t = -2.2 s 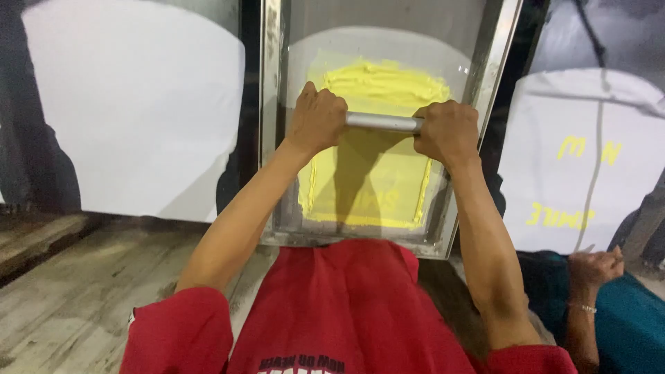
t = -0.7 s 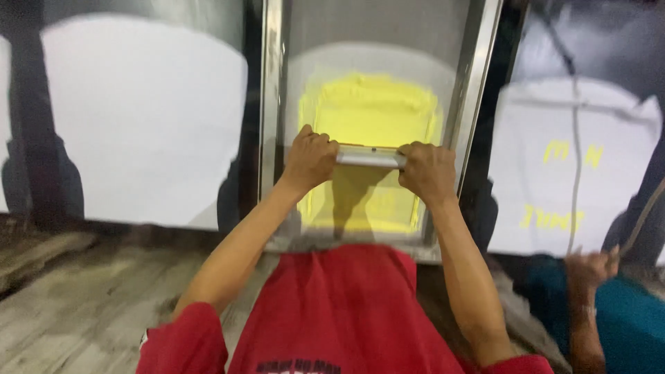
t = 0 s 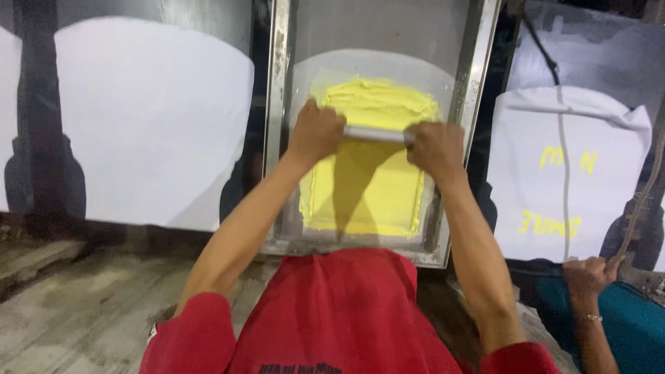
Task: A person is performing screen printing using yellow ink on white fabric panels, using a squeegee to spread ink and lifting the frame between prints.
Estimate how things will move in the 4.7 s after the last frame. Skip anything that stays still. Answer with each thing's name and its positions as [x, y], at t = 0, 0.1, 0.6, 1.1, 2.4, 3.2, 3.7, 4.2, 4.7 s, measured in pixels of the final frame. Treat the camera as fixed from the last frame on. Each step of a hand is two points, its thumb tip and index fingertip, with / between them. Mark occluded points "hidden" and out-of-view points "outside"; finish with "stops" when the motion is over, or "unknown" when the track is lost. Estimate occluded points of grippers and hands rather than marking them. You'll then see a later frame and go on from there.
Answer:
metal squeegee with red blade: [376, 135] [379, 108] [373, 158] [365, 216] [433, 188] [439, 193] [447, 196] [411, 155] [376, 129]
metal screen printing frame with yellow ink: [372, 127] [372, 127] [372, 127] [372, 127] [370, 134] [369, 132] [368, 139] stops
left hand: [338, 128]/[336, 131] [344, 104]/[339, 102] [330, 162]/[329, 157] [327, 220]/[329, 209] [261, 144]/[265, 143] [270, 148]/[261, 132] [273, 154]/[260, 139] [271, 135]/[264, 129] [330, 126]/[333, 119]
right hand: [414, 148]/[411, 139] [419, 126]/[417, 116] [408, 172]/[405, 160] [398, 235]/[395, 217] [417, 216]/[434, 188] [420, 220]/[435, 199] [424, 220]/[434, 215] [417, 192]/[432, 172] [409, 139]/[415, 135]

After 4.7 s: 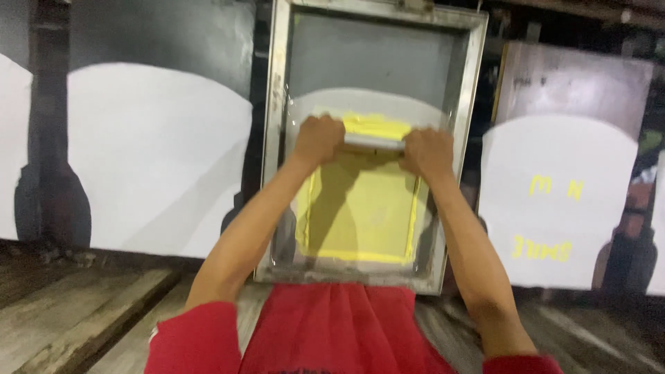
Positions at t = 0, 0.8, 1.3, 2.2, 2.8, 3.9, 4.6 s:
metal squeegee with red blade: [373, 144] [361, 236] [368, 155] [357, 249] [368, 168] [373, 165] [357, 241]
left hand: [329, 142]/[332, 135] [320, 233]/[321, 231] [324, 157]/[325, 154] [320, 253]/[319, 246] [320, 170]/[324, 167] [331, 168]/[330, 161] [322, 242]/[322, 242]
right hand: [406, 154]/[412, 150] [395, 247]/[397, 241] [402, 164]/[406, 161] [395, 257]/[386, 247] [401, 182]/[399, 167] [410, 180]/[405, 165] [389, 252]/[385, 238]

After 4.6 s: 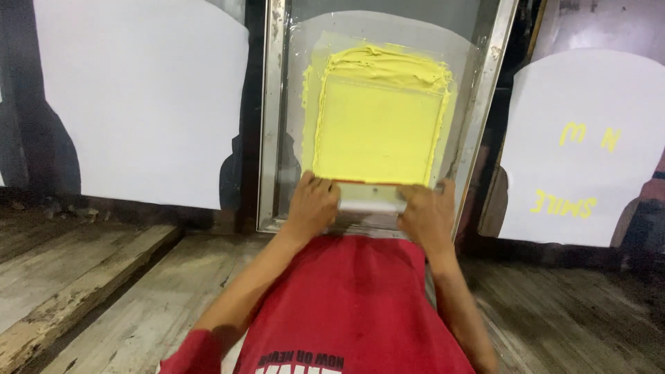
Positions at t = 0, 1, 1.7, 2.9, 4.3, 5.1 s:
metal squeegee with red blade: [369, 196] [385, 116] [368, 207] [450, 174] [470, 163] [470, 150]
left hand: [331, 196]/[331, 196] [333, 118]/[338, 114] [327, 209]/[331, 203] [260, 124]/[265, 123] [273, 125]/[260, 108] [433, 129]/[492, 114]
right hand: [403, 209]/[400, 194] [418, 134]/[419, 115] [407, 220]/[399, 205] [426, 200]/[436, 195] [445, 189]/[452, 181] [451, 189]/[460, 192]

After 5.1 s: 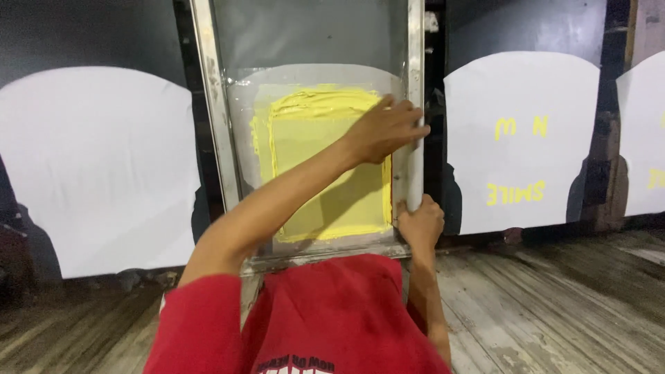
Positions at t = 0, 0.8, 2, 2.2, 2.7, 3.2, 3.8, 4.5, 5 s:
metal squeegee with red blade: [412, 166] [375, 174] [336, 164] [330, 116] [335, 192] [340, 239] [334, 155] [335, 142] [334, 153]
left hand: [377, 154]/[421, 133] [378, 126]/[379, 130] [291, 169]/[291, 172] [288, 129]/[286, 120] [295, 207]/[297, 197] [300, 253]/[301, 242] [289, 162]/[291, 159] [293, 149]/[292, 148] [290, 164]/[291, 156]
right hand: [405, 204]/[415, 204] [383, 199]/[391, 197] [381, 164]/[381, 167] [366, 122]/[367, 115] [367, 201]/[365, 187] [378, 241]/[370, 235] [367, 162]/[363, 148] [373, 145]/[370, 136] [364, 160]/[362, 148]

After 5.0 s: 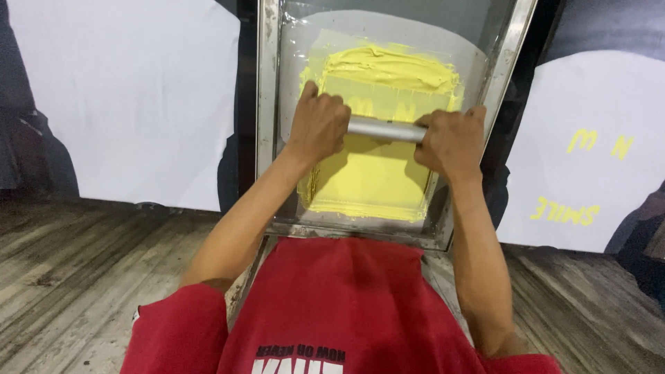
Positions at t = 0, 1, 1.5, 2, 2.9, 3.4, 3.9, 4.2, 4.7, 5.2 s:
metal squeegee with red blade: [386, 130] [390, 97] [385, 138] [367, 220] [448, 181] [458, 178] [468, 187] [475, 184] [459, 163] [388, 96]
metal screen printing frame with yellow ink: [383, 102] [383, 102] [383, 102] [383, 102] [384, 113] [388, 108] [380, 117] [380, 118] [377, 112] [382, 106]
left hand: [333, 131]/[336, 122] [331, 84]/[335, 101] [338, 132]/[338, 136] [329, 217]/[329, 216] [258, 121]/[257, 112] [277, 132]/[256, 109] [276, 138]/[258, 116] [279, 140]/[257, 115] [271, 107]/[261, 99] [345, 96]/[344, 95]
right hand: [417, 145]/[418, 131] [432, 109]/[427, 105] [410, 155]/[416, 136] [391, 234]/[392, 219] [427, 209]/[442, 184] [439, 192]/[442, 197] [448, 199]/[454, 190] [459, 196]/[464, 192] [446, 190]/[461, 168] [429, 90]/[431, 105]

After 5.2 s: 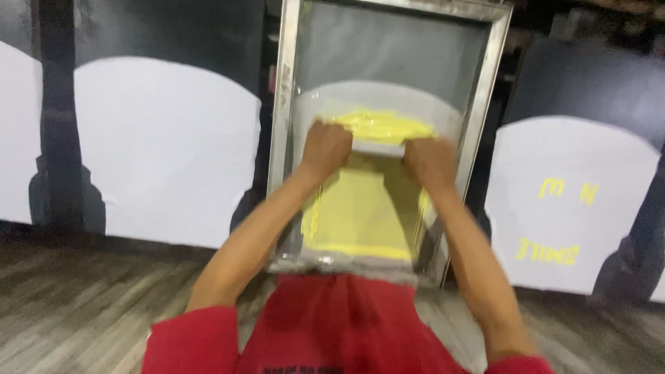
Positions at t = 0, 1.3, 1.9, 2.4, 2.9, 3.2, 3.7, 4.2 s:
metal squeegee with red blade: [377, 150] [375, 162] [360, 252] [378, 158] [372, 188] [364, 232] [372, 238] [375, 173]
left hand: [342, 149]/[341, 148] [334, 165]/[337, 160] [328, 252]/[330, 247] [336, 157]/[338, 154] [330, 190]/[332, 186] [329, 233]/[329, 231] [331, 238]/[330, 233] [335, 173]/[338, 170]
right hand: [411, 145]/[414, 158] [406, 169]/[405, 167] [388, 262]/[386, 258] [410, 167]/[411, 164] [404, 201]/[404, 190] [395, 246]/[393, 237] [403, 254]/[404, 246] [415, 181]/[406, 177]

